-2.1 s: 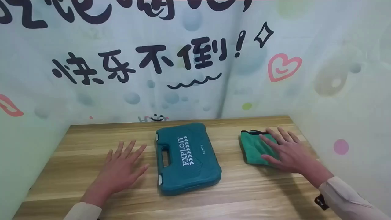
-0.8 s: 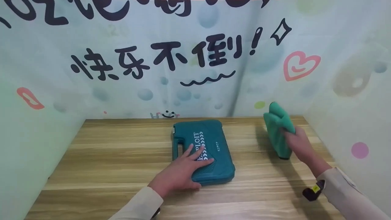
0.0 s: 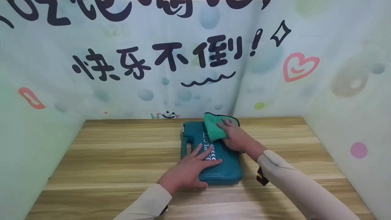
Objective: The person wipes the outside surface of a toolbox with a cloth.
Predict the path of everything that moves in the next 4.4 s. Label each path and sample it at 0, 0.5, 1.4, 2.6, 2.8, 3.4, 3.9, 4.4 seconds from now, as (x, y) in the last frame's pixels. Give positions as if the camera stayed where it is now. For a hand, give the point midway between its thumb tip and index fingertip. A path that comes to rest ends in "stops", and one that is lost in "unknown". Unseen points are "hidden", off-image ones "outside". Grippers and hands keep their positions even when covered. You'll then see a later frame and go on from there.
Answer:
green cloth with dark trim: (220, 126) (220, 125) (217, 126) (194, 128) (193, 131) (200, 130) (214, 123) (215, 122)
right hand: (219, 125) (218, 124) (212, 125) (188, 129) (190, 132) (196, 130) (210, 121) (212, 119)

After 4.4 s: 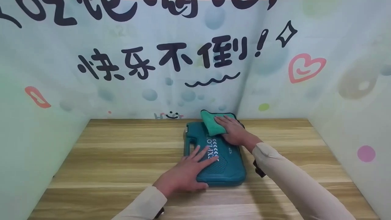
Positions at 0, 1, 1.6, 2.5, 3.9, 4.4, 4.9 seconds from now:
green cloth with dark trim: (219, 123) (213, 130) (204, 144) (204, 144) (215, 129) (211, 140) (205, 158)
left hand: (213, 167) (200, 163) stops
right hand: (216, 120) (209, 131) (198, 146) (200, 146) (211, 129) (208, 142) (198, 162)

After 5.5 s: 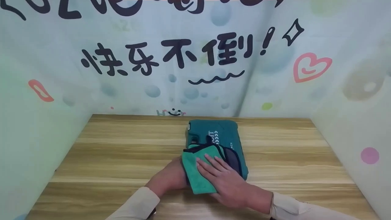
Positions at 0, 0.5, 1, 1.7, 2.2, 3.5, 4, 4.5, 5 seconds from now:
green cloth with dark trim: (208, 167) (210, 171) (216, 168) (221, 141) (224, 128) (225, 119) (220, 118) (204, 118) (191, 119)
right hand: (197, 172) (203, 177) (212, 172) (222, 143) (223, 129) (219, 114) (216, 115) (203, 116) (191, 116)

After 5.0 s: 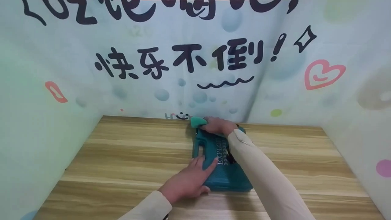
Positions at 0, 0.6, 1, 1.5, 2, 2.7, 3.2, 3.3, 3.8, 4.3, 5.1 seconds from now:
green cloth with dark trim: (199, 123) (190, 129) (188, 129) (206, 121) (226, 120) (239, 124) (244, 126) (244, 127) (248, 137) (249, 140) (254, 156)
right hand: (198, 120) (189, 122) (188, 124) (204, 118) (224, 119) (238, 121) (241, 124) (242, 126) (243, 137) (244, 140) (250, 152)

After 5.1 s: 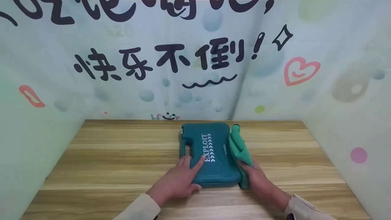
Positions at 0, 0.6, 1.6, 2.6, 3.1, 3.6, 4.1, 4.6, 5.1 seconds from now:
green cloth with dark trim: (240, 153) (243, 164) (234, 130) (235, 128) (232, 140) (219, 173) (203, 188) (193, 192) (195, 189)
left hand: (203, 167) (203, 168) (203, 168) (203, 165) (197, 163) (194, 156) (197, 158) stops
right hand: (236, 149) (238, 158) (230, 128) (234, 124) (231, 136) (220, 174) (199, 207) (185, 206) (187, 197)

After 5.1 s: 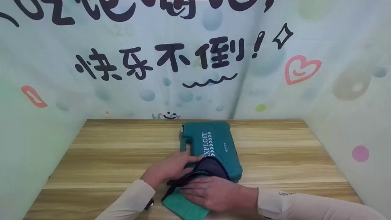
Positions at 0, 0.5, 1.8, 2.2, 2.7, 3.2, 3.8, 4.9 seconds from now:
green cloth with dark trim: (195, 188) (195, 189) (241, 188) (231, 188) (196, 191) (208, 189) (240, 188) (256, 137)
right hand: (188, 196) (188, 198) (238, 193) (225, 193) (191, 193) (204, 194) (236, 194) (256, 123)

